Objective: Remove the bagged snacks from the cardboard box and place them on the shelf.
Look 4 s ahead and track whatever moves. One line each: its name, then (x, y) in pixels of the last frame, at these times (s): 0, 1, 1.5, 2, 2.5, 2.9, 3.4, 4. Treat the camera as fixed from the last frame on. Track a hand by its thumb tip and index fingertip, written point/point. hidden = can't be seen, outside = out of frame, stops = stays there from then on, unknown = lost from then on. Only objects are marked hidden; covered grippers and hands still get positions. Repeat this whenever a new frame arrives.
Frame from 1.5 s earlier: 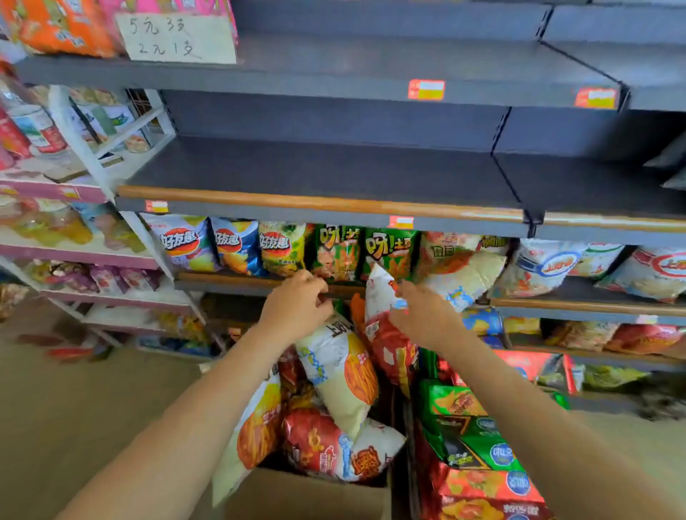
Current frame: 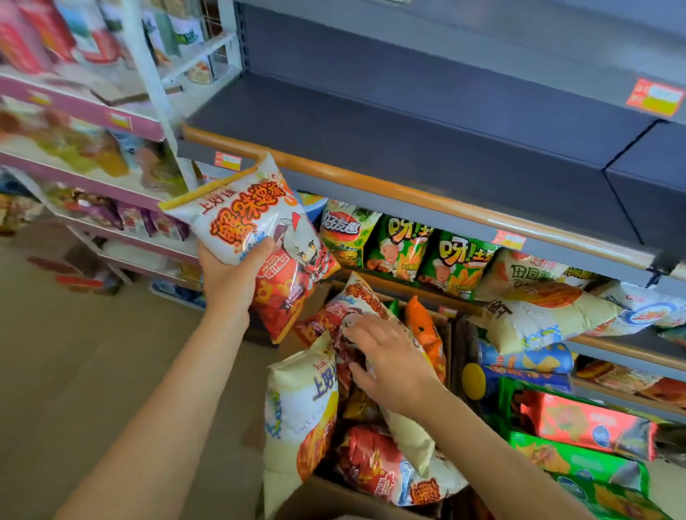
red and white crab snack bag: (257, 244) (261, 296) (255, 289) (285, 281) (413, 268) (673, 301) outside outside
red and white crab snack bag: (343, 319) (347, 322) (361, 286) (397, 286) (534, 296) outside outside outside
left hand: (271, 240)/(222, 227) (279, 299)/(239, 284) (270, 293)/(234, 285) (292, 274)/(256, 267) (417, 254)/(400, 234) outside/(655, 257) outside outside
right hand: (355, 362)/(352, 340) (343, 302)/(358, 323) (352, 269)/(377, 290) (417, 254)/(395, 277) (591, 286)/(535, 294) outside outside outside

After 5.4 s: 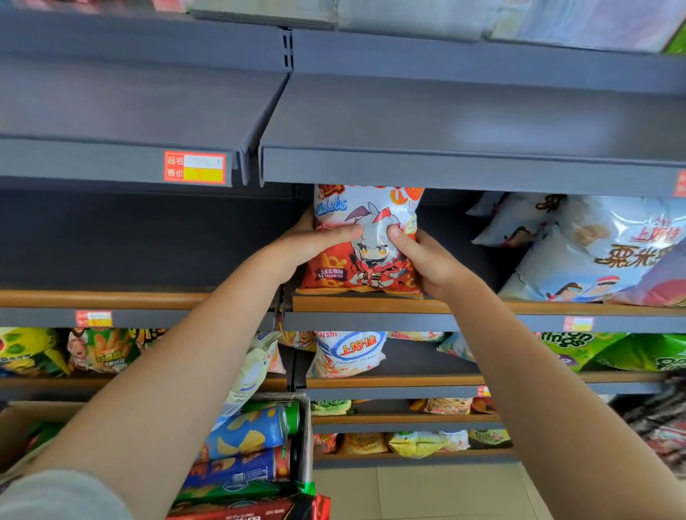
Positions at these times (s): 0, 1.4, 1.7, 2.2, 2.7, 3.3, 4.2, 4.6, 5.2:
red and white crab snack bag: (362, 236) (360, 237) (368, 238) (430, 237) (398, 238) (363, 212) (355, 209) stops
left hand: (368, 232)/(342, 211) (316, 201)/(322, 208) (330, 222)/(319, 220) (329, 249)/(307, 210) (344, 199)/(340, 205) (353, 187)/(340, 179) (261, 296)/(276, 294) outside outside
right hand: (378, 231)/(376, 230) (375, 256)/(375, 224) (380, 245)/(378, 227) (451, 225)/(444, 214) (419, 239)/(409, 224) (382, 206)/(382, 198) (333, 312)/(325, 307) outside outside

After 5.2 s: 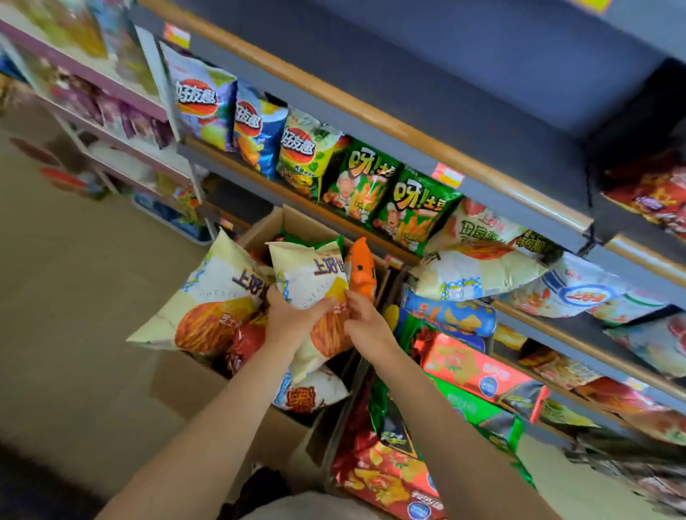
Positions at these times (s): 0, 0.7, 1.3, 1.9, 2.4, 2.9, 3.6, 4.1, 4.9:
pale yellow cheese sticks bag: (314, 300) (364, 271) (455, 262) outside outside outside outside outside outside
pale yellow cheese sticks bag: (474, 271) (472, 275) (583, 319) outside outside outside outside outside outside
left hand: (334, 299)/(285, 284) (379, 272)/(334, 244) (464, 266)/(424, 219) outside/(685, 328) outside outside outside outside/(678, 252) outside
right hand: (342, 325)/(339, 293) (474, 241)/(468, 284) outside/(581, 307) outside outside outside outside outside outside

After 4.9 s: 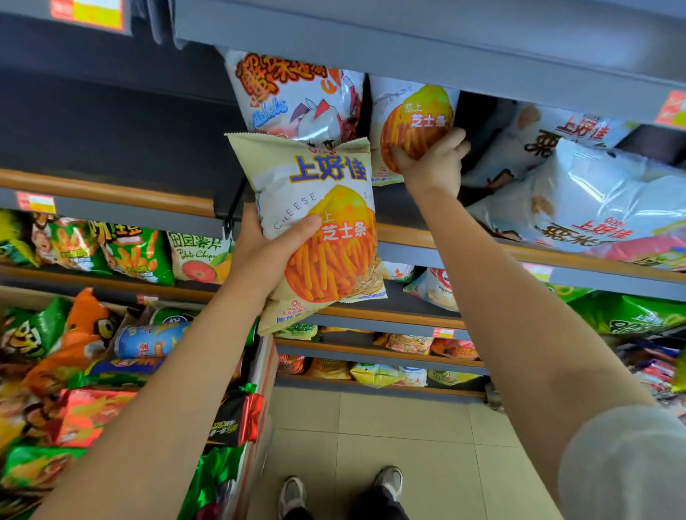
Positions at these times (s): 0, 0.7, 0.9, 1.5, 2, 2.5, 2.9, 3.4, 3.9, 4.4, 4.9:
pale yellow cheese sticks bag: (316, 227) (436, 152) stops
left hand: (319, 215)/(282, 192) (439, 122)/(409, 110) (435, 144)/(398, 114) (432, 112)/(405, 105) (351, 181)/(365, 169) (8, 455)/(31, 442) outside outside outside outside outside
right hand: (393, 150)/(450, 134) (441, 146)/(464, 139) (432, 149)/(457, 138) (447, 139)/(476, 132) (401, 209)/(396, 193) (163, 399)/(164, 416) outside outside outside outside outside

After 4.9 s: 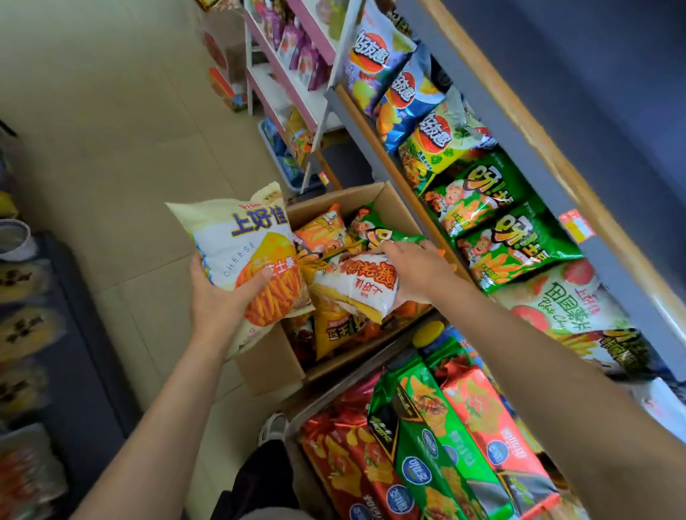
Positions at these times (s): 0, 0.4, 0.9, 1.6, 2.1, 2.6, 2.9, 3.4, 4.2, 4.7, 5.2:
red and white crab snack bag: (359, 281) (363, 253) (350, 261) outside outside outside outside outside outside outside outside
pale yellow cheese sticks bag: (249, 263) (273, 273) (268, 275) (489, 253) outside (675, 375) (679, 392) outside outside outside outside
left hand: (272, 272)/(218, 248) (297, 277)/(242, 254) (288, 274)/(240, 267) (530, 297)/(486, 224) outside outside outside outside outside outside outside
right hand: (384, 307)/(380, 246) (369, 265)/(389, 246) (343, 271)/(376, 240) outside outside outside outside outside outside outside outside

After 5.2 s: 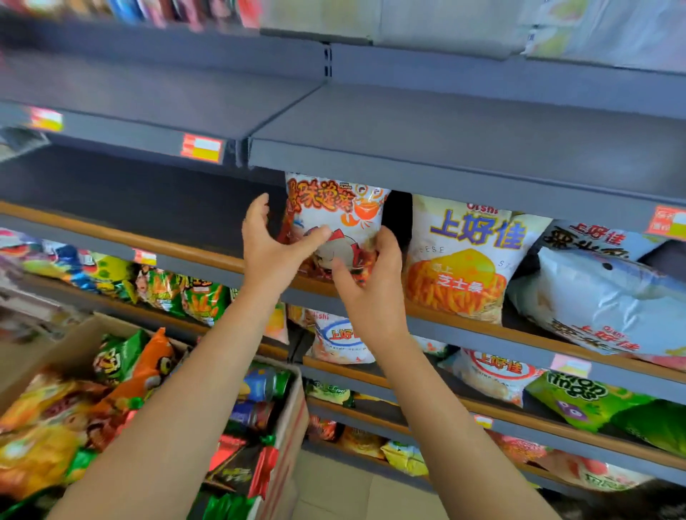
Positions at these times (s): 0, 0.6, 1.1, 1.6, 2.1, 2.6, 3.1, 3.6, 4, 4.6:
red and white crab snack bag: (332, 225) (349, 230) (364, 229) (365, 234) (356, 234) (344, 236) (344, 236) (344, 236) (344, 236) hidden
pale yellow cheese sticks bag: (466, 257) (466, 257) (466, 257) (466, 257) (472, 252) (472, 257) (475, 258) (481, 258) hidden hidden
light blue corn snack bag: (600, 302) (600, 302) (600, 302) (600, 302) (600, 302) (626, 292) (604, 285) (576, 297) hidden hidden
left hand: (323, 230)/(271, 195) (322, 228)/(306, 183) (343, 221)/(335, 190) (342, 222)/(330, 201) (341, 226)/(317, 203) (512, 292)/(521, 240) (510, 285)/(536, 218) (283, 363)/(286, 364) (76, 471)/(65, 449) (63, 453)/(75, 445)
right hand: (334, 261)/(371, 228) (328, 236)/(375, 221) (337, 229)/(390, 227) (412, 273)/(430, 240) (442, 275)/(460, 230) (589, 311)/(652, 273) (584, 255)/(630, 234) (319, 408)/(313, 414) (136, 479)/(157, 426) (118, 446)/(158, 392)

